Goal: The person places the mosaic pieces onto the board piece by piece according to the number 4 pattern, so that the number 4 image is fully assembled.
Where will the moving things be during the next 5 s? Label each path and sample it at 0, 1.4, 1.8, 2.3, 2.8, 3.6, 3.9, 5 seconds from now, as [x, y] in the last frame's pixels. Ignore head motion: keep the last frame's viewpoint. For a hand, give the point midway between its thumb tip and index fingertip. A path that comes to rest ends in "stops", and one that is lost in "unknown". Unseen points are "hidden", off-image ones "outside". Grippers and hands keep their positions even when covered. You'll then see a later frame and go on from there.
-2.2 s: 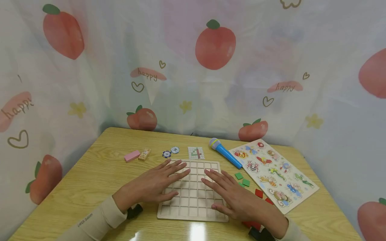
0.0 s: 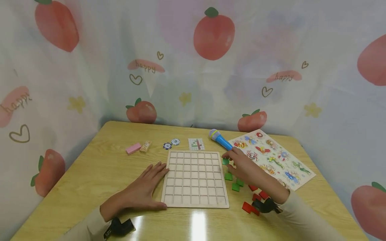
green square tile: [225, 161] [200, 154] stops
right hand: [227, 164] [231, 166] [232, 176] [234, 175] [237, 172] [236, 171] [236, 172] [232, 170]

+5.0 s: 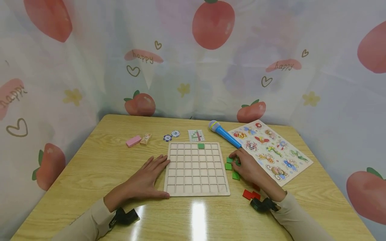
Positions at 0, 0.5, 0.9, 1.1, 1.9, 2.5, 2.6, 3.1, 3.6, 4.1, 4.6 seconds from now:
green square tile: [230, 161] [228, 157] [201, 150] [195, 151] stops
lime green square tile: [229, 167] [229, 167] [229, 167] [229, 167] [229, 167] [229, 167] [229, 167] [228, 166] [210, 157] [189, 157] [187, 157]
right hand: [232, 161] [229, 158] [202, 152] [196, 153] [212, 153] [231, 167] [231, 167] [229, 167] [211, 159] [190, 160] [189, 159]

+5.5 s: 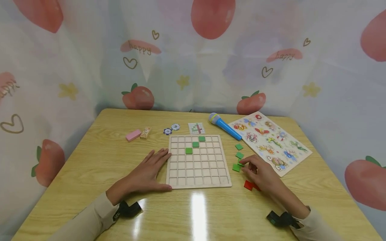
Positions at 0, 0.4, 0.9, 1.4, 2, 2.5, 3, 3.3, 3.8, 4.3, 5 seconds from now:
lime green square tile: [236, 167] [236, 167] [236, 167] [202, 154] [181, 157] stops
right hand: [243, 167] [239, 170] [239, 169] [204, 157] [182, 159] [206, 157] [248, 154] [246, 156] [244, 157] [242, 156] [238, 153]

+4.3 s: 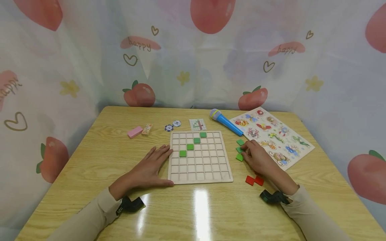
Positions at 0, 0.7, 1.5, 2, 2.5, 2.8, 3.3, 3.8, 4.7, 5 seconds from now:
green square tile: [239, 149] [237, 147] [184, 160] stops
lime green square tile: [240, 157] [240, 157] [240, 157] [240, 157] [240, 157] [240, 157] [239, 158] [237, 158] [200, 158] [191, 160]
right hand: [243, 152] [239, 149] [184, 163] [184, 165] [228, 154] [246, 158] [244, 161] [240, 160] [203, 161] [192, 163]

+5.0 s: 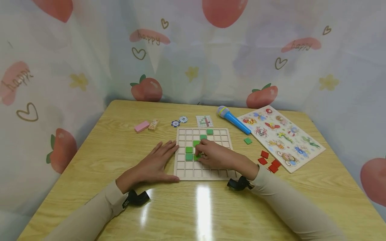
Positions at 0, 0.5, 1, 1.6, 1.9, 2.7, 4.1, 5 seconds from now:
green square tile: [248, 141] [248, 141] [248, 141] [248, 141] [248, 142] [210, 157] [205, 157] [205, 157]
right hand: [198, 160] [204, 158] [253, 138] [250, 142] [251, 144] [213, 159] [272, 154] [268, 157]

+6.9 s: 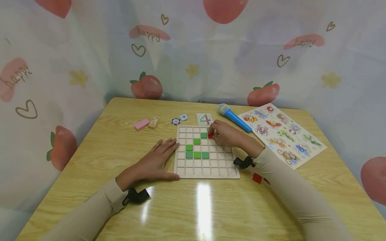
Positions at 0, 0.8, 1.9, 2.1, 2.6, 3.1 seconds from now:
red square tile: hidden [278, 162] [276, 153] [259, 145] [216, 140] [212, 141]
right hand: [212, 137] [275, 152] [275, 157] [260, 149] [217, 142] [212, 143]

